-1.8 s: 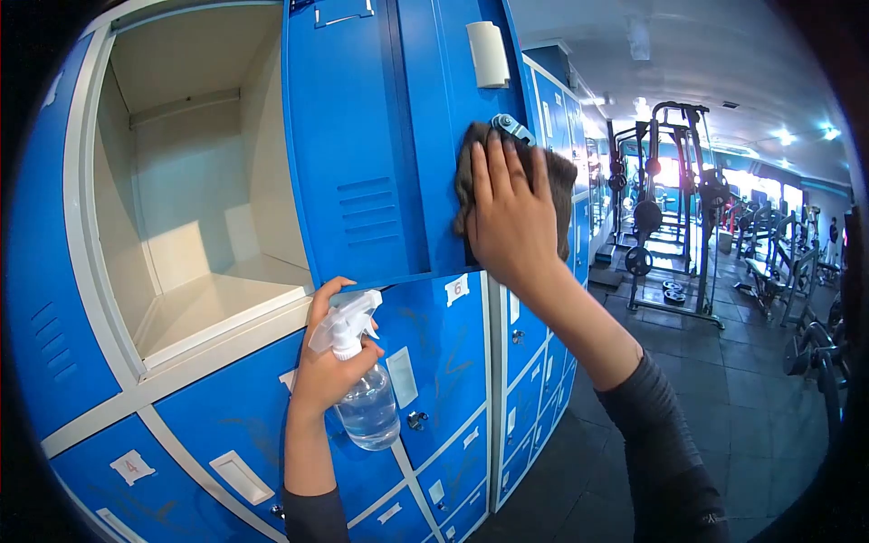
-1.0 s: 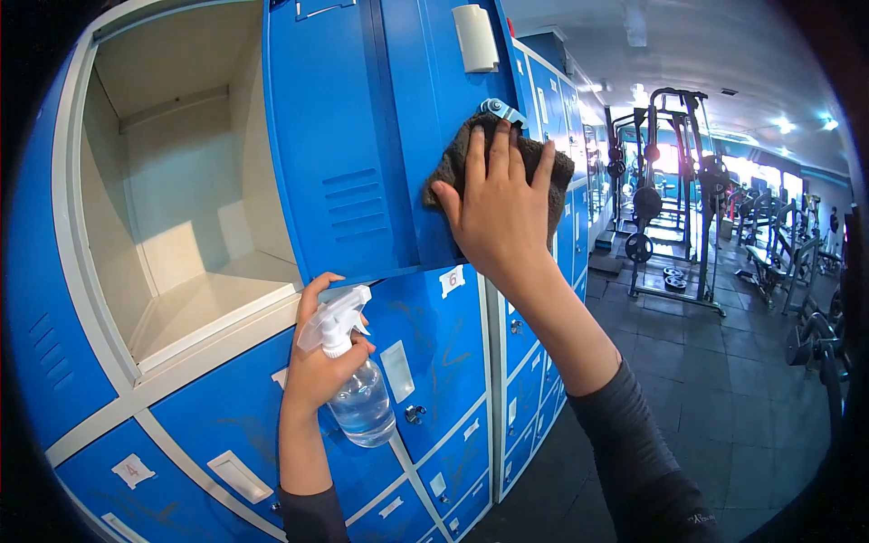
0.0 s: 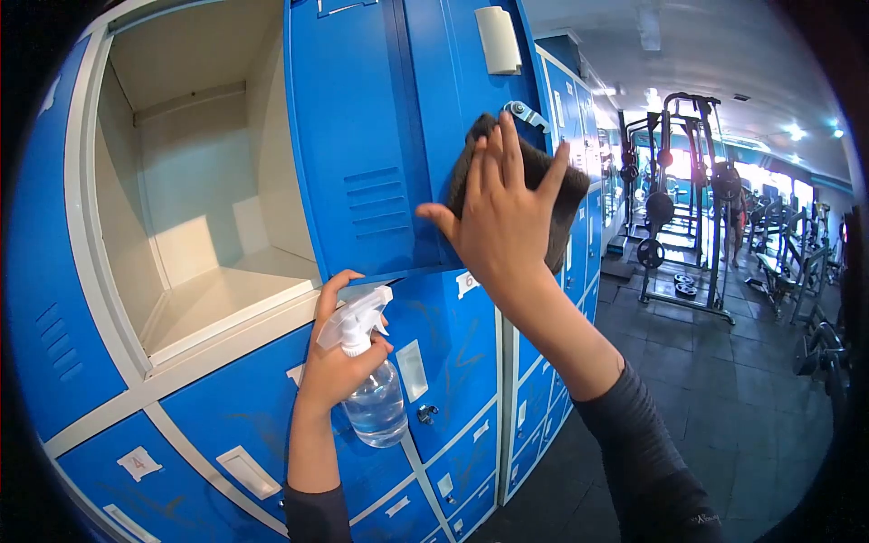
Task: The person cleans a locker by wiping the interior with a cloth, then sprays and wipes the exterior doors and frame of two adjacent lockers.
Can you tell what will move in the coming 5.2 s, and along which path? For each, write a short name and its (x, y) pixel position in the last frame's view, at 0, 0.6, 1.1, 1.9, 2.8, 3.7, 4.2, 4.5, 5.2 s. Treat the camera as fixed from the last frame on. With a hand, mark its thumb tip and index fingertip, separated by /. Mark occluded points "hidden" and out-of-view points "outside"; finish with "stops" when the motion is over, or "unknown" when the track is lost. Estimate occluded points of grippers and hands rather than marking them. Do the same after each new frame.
clear spray bottle with white trigger: (367, 376) (373, 375) (368, 379) (366, 391) outside (422, 530) (420, 540) (367, 536) (209, 480)
dark gray cleaning cloth: (519, 183) (525, 193) (582, 233) (561, 251) (378, 502) outside outside (438, 537) (396, 505)
blue metal locker door number 2: (414, 122) (407, 126) (411, 127) (421, 128) (288, 186) (189, 186) stops
left hand: (381, 345)/(359, 272) (384, 339)/(361, 274) (380, 348)/(359, 273) (378, 362)/(352, 280) outside/(325, 542) (444, 514)/(412, 474) (456, 539)/(424, 491) (392, 525)/(359, 487) (234, 470)/(185, 423)
right hand: (421, 206)/(486, 139) (482, 214)/(483, 158) (526, 263)/(525, 257) (539, 270)/(537, 257) (420, 503)/(375, 516) (464, 503)/(427, 511) (446, 503)/(417, 512) (436, 500)/(406, 505) (418, 474)/(396, 476)

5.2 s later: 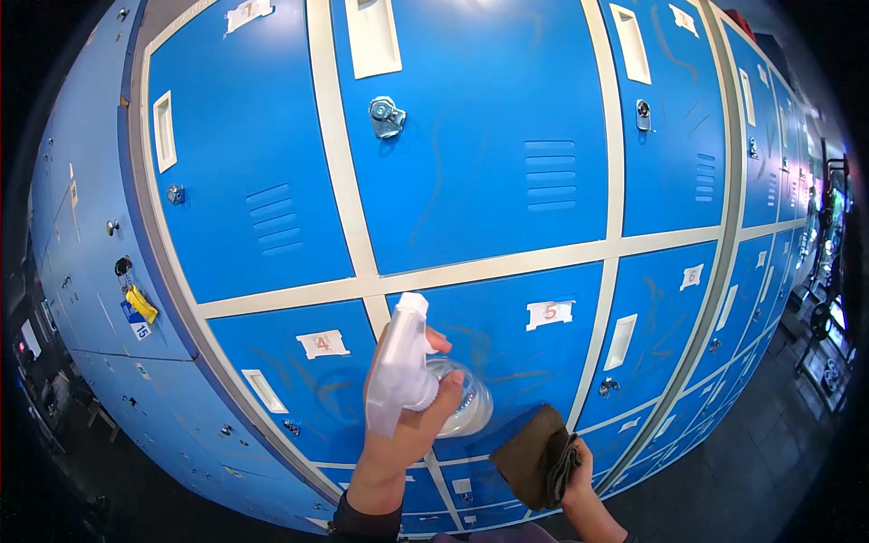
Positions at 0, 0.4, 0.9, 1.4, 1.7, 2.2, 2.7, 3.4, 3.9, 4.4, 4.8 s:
clear spray bottle with white trigger: (432, 383) (428, 389) (476, 400) (467, 394) (467, 394) (466, 396) stops
dark gray cleaning cloth: (536, 459) (562, 440) (604, 211) (539, 42) (554, 81) (566, 87) (512, 193) (495, 136) (531, 55) (478, 216) (504, 125)
left hand: (463, 380)/(434, 325) (456, 377)/(433, 340) (488, 381)/(468, 328) (483, 384)/(467, 335) stops
right hand: (572, 439)/(552, 433) (600, 422)/(577, 413) (570, 306)/(566, 242) (516, 58)/(517, 6) (512, 101)/(532, 36) (539, 103)/(533, 47) (498, 236)/(466, 192) (479, 170)/(445, 129) (517, 62)/(489, 25) (467, 265)/(437, 243) (482, 152)/(459, 121)

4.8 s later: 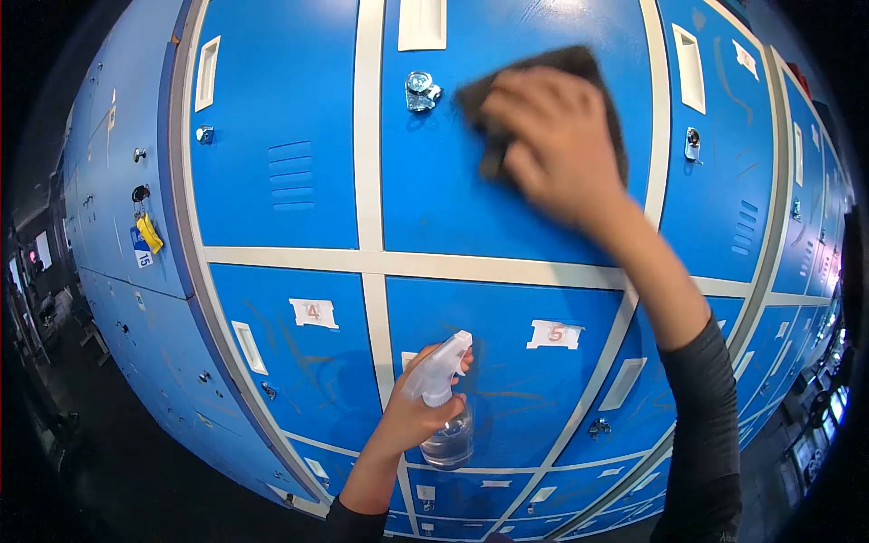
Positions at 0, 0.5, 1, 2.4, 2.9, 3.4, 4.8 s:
dark gray cleaning cloth: (543, 119) (557, 81) (502, 204) (519, 177) (542, 233) (551, 200) (537, 237)
right hand: (515, 143)/(496, 106) (530, 88)/(507, 52) (481, 254)/(446, 220) (500, 212)/(477, 168) (512, 255)/(502, 228) (519, 197)/(513, 176) (497, 242)/(496, 220)

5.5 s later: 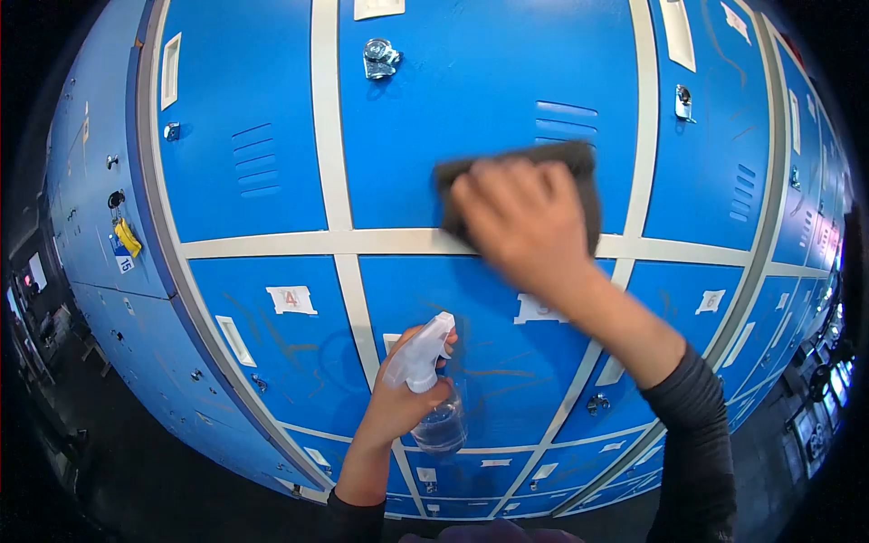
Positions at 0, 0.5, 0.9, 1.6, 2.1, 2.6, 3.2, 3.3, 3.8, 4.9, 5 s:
dark gray cleaning cloth: (519, 201) (577, 59) (516, 229) (514, 250) (542, 134) (574, 73) (545, 137) (584, 70) (500, 209) (514, 68) (502, 83)
right hand: (477, 211)/(471, 186) (547, 37)/(543, 19) (479, 243)/(470, 214) (479, 271)/(467, 246) (509, 128)/(495, 99) (552, 41)/(550, 21) (517, 134)/(501, 106) (557, 46)/(550, 23) (464, 231)/(449, 207) (480, 60)/(467, 9) (469, 96)/(448, 43)

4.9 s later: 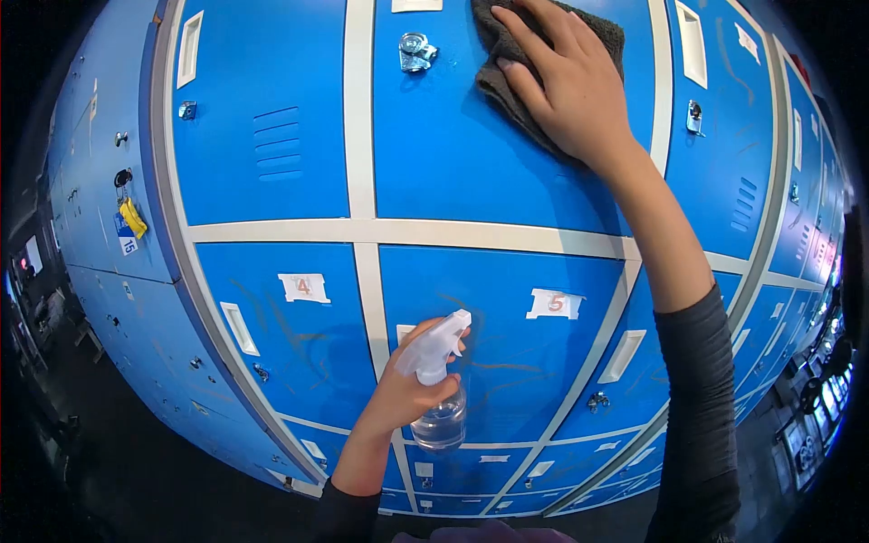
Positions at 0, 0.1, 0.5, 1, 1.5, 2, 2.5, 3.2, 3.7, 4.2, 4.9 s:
clear spray bottle with white trigger: (436, 387) (435, 388) (434, 387) (434, 388) (436, 388) (435, 389) (433, 390) (427, 389) (423, 391) (425, 390) (419, 377)
dark gray cleaning cloth: (547, 75) (533, 87) (445, 172) (479, 206) (545, 131) (612, 20) (543, 117) outside outside (533, 28) (557, 33)
left hand: (459, 380)/(460, 319) (458, 381)/(459, 320) (457, 380)/(463, 321) (455, 382)/(460, 322) (458, 384)/(460, 326) (455, 384)/(460, 326) (454, 390)/(460, 329) (451, 388)/(457, 327) (448, 388)/(457, 327) (449, 389)/(461, 328) (439, 376)/(443, 306)
right hand: (516, 64)/(507, 14) (500, 97)/(485, 45) (417, 209)/(381, 159) (458, 259)/(424, 195) (499, 161)/(499, 83) (580, 15)/outside (501, 148)/(494, 73) outside outside (492, 41)/outside (521, 35)/outside

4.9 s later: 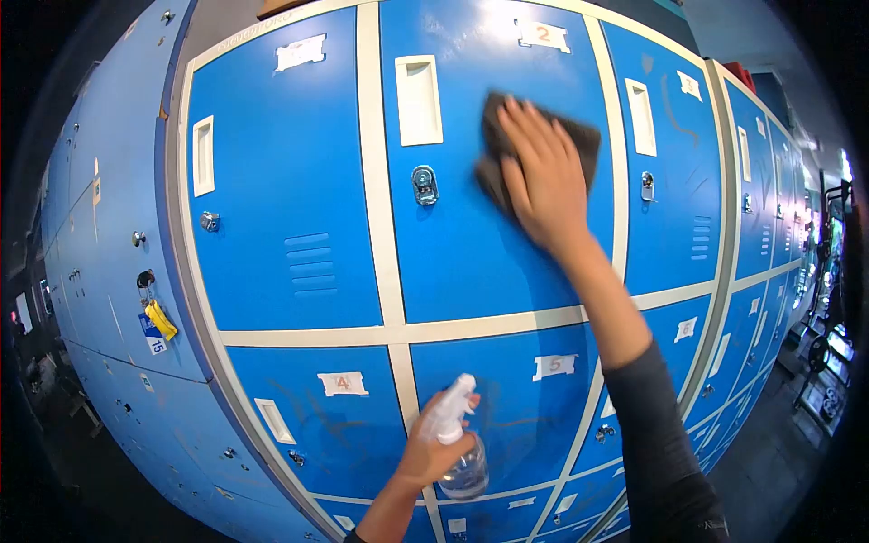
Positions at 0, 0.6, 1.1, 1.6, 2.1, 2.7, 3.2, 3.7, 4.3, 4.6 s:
clear spray bottle with white trigger: (456, 441) (435, 331) (431, 450) stops
dark gray cleaning cloth: (535, 156) (673, 366) (543, 234) (463, 43) (536, 195) (461, 47) (539, 226) (454, 54) (527, 151) (504, 43)
left hand: (472, 438)/(466, 383) (455, 301)/(449, 248) (447, 435)/(433, 385) (445, 432)/(431, 390) stops
right hand: (508, 161)/(505, 114) (694, 361)/(681, 337) (506, 247)/(500, 194) (423, 37)/(422, 6) (510, 215)/(497, 160) (425, 40)/(427, 11) (514, 238)/(504, 188) (422, 42)/(423, 14) (498, 157)/(491, 107) (472, 22)/outside

